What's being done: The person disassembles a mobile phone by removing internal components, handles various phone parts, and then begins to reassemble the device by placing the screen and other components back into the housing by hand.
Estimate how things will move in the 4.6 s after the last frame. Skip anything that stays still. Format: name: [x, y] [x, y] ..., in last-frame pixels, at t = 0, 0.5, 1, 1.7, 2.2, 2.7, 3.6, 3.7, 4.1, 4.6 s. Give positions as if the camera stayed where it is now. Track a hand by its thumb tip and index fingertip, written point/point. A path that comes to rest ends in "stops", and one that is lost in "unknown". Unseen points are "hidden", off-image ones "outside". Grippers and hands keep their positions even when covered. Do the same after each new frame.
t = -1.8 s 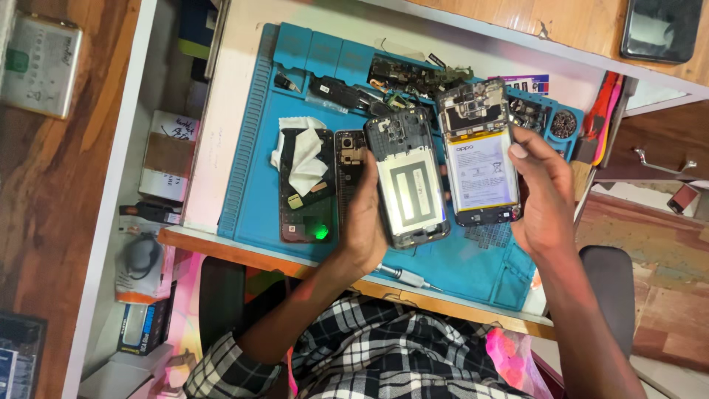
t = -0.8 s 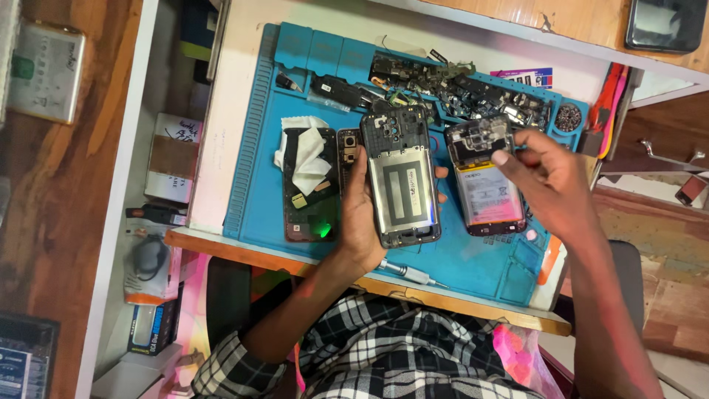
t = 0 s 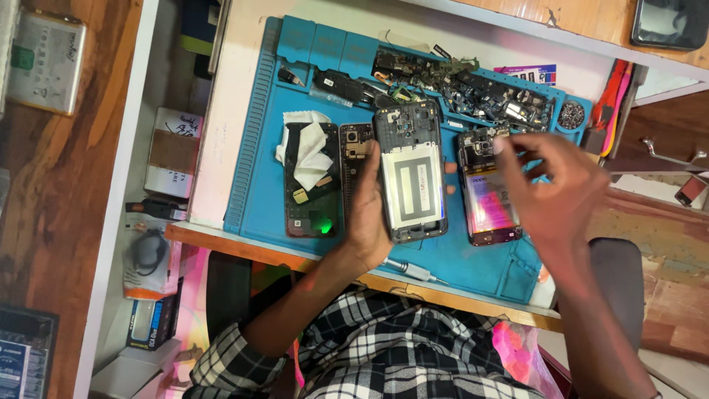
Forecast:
black phone midframe with camera window: [411, 171] [418, 173] [430, 175] [476, 166] [488, 159] [461, 170] [447, 163] [448, 163] [446, 163] [451, 158]
dark phone back cover: hidden hidden [396, 179] [427, 173] [419, 169] [401, 157] stops
left hand: [368, 147]/[433, 145] [374, 154]/[420, 151] [375, 157]/[413, 146] [413, 183]/[388, 131] [415, 186]/[409, 142] [448, 220]/[436, 153] [445, 209]/[427, 152] [440, 205]/[418, 146] [435, 200]/[424, 158] [429, 192]/[423, 169]
right hand: [498, 140]/[508, 143] [449, 175]/[452, 158] [458, 172]/[454, 163] [477, 175]/[465, 158] [473, 181]/[468, 152] [462, 183]/[455, 165] [476, 159]/[459, 157] [472, 158]/[459, 157] [452, 165]/[452, 159] [465, 154]/[458, 153]

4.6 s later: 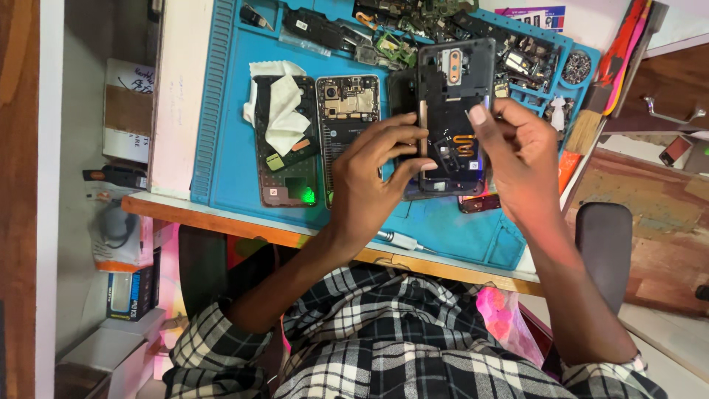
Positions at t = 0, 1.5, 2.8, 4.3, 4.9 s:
black phone midframe with camera window: [456, 117] [450, 108] [449, 118] [435, 119] [443, 113]
left hand: [430, 159]/[424, 131] [428, 161]/[422, 120] [417, 157]/[444, 132] [436, 165]/[438, 144] [439, 165]/[438, 148]
right hand: [474, 113]/[464, 112] [480, 124]/[464, 91] [473, 125]/[465, 92] [459, 131]/[455, 93] [471, 123]/[466, 87]

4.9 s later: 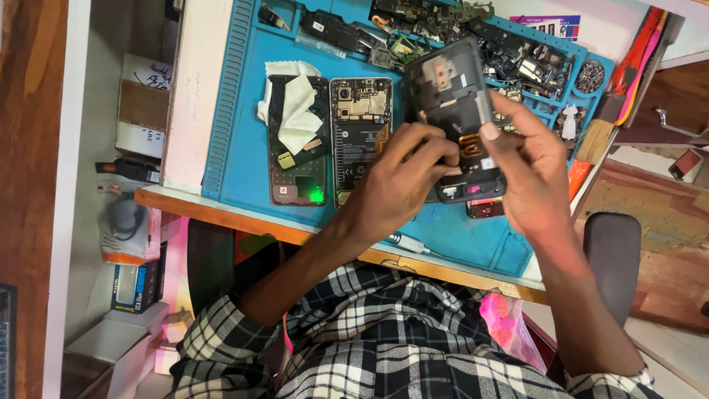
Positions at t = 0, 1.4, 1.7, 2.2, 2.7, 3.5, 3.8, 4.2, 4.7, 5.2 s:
black phone midframe with camera window: [458, 120] [459, 111] [477, 104] [506, 88] [469, 109] [453, 126] [451, 125] [459, 124] [491, 104] [476, 110]
left hand: [452, 172]/[453, 154] [438, 181]/[452, 153] [443, 163]/[443, 145] [428, 163]/[433, 145] [432, 159]/[437, 138] [431, 164]/[437, 134] [427, 163]/[437, 137] [440, 156]/[438, 138] [422, 150]/[432, 133] [428, 157]/[433, 139]
right hand: [485, 130]/[482, 94] [484, 131]/[490, 91] [501, 125]/[510, 80] [535, 107]/[543, 69] [496, 125]/[495, 83] [478, 136]/[479, 96] [477, 134]/[477, 93] [487, 133]/[489, 91] [523, 118]/[525, 75] [509, 122]/[510, 85]

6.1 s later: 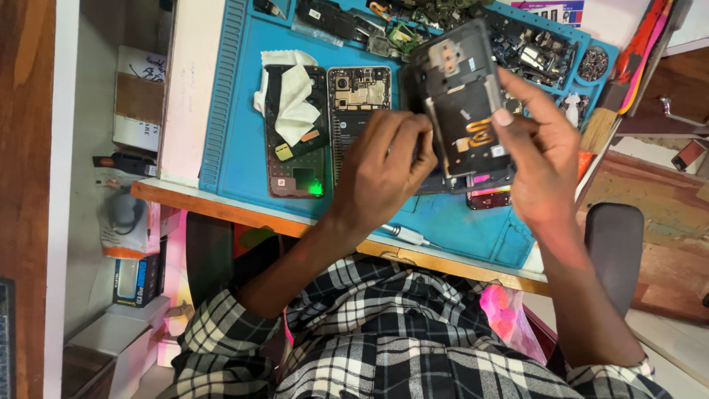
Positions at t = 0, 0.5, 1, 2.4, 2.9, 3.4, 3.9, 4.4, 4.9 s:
black phone midframe with camera window: [462, 106] [487, 93] [487, 92] [450, 130] [451, 132] [505, 85] [495, 91] [462, 100] [453, 104]
orange flex cable: [479, 133] [479, 133] [479, 133] [479, 133] [479, 133] [479, 133] [479, 133] [479, 133] [463, 134]
left hand: [429, 138]/[423, 127] [423, 140]/[432, 122] [435, 144]/[433, 137] [430, 159]/[440, 126] [441, 150]/[443, 132] [431, 138]/[426, 130] [439, 144]/[432, 131] [453, 152]/[445, 131] [443, 149]/[440, 132]
right hand: [497, 117]/[497, 75] [524, 100]/[522, 59] [524, 101]/[523, 59] [476, 132]/[472, 94] [472, 135]/[471, 94] [541, 96]/[546, 56] [532, 102]/[535, 63] [500, 118]/[502, 74] [488, 126]/[493, 80]

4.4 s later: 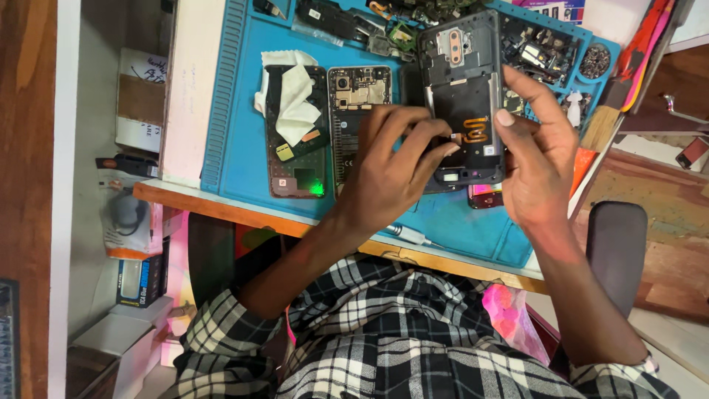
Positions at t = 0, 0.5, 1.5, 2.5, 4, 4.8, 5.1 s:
opened Oppo phone with white battery: [487, 192] [487, 192] [487, 192] [487, 192] [487, 192] [500, 158] [485, 154]
black phone midframe with camera window: [462, 100] [452, 104] [459, 101] [450, 111] [396, 92] [420, 136] [416, 159]
orange flex cable: [475, 130] [463, 135] [458, 125] hidden hidden [410, 95] [409, 126]
left hand: [453, 153]/[444, 132] [443, 150]/[439, 132] [445, 145]/[444, 121] [425, 134]/[431, 123] [357, 67]/[372, 53] [398, 112]/[400, 101] [399, 137]/[398, 123]
right hand: [500, 118]/[502, 74] [488, 126]/[493, 80] [495, 119]/[497, 77] [506, 129]/[485, 99] [491, 122]/[500, 95] [522, 181]/[530, 189] [544, 180]/[555, 181]

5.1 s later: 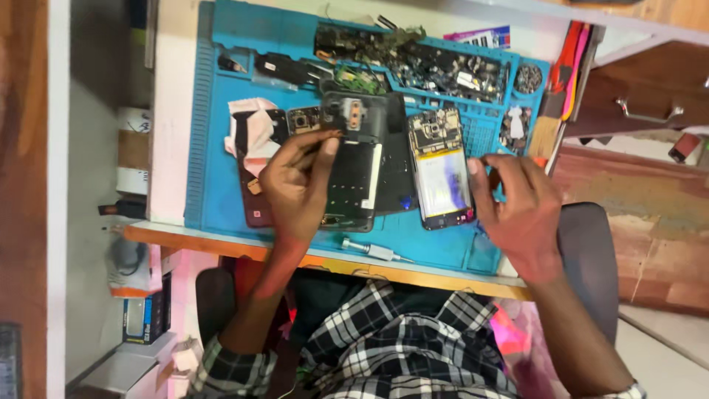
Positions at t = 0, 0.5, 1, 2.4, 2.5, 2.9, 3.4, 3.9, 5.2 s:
black phone midframe with camera window: [352, 162] [350, 162] [370, 145] [374, 133] [379, 135] [381, 138] [338, 117] [341, 118] [290, 111]
orange flex cable: [338, 132] [336, 129] [356, 119] [390, 115] [397, 120] [407, 138] [433, 113] [420, 111] [392, 139]
left hand: [331, 144]/[330, 131] [331, 140]/[331, 128] [346, 129]/[349, 120] [384, 132]/[386, 124] [390, 136]/[390, 127] [396, 146]/[392, 128] [337, 106]/[334, 90] [340, 110]/[336, 95] [261, 89]/[275, 76]
right hand: [475, 163]/[487, 164] [401, 241]/[417, 163] [409, 201]/[426, 147] [429, 128]/[433, 90] [422, 144]/[426, 103] [426, 147]/[420, 133] [456, 108]/[449, 104] [431, 125]/[441, 96] [390, 159]/[384, 126]

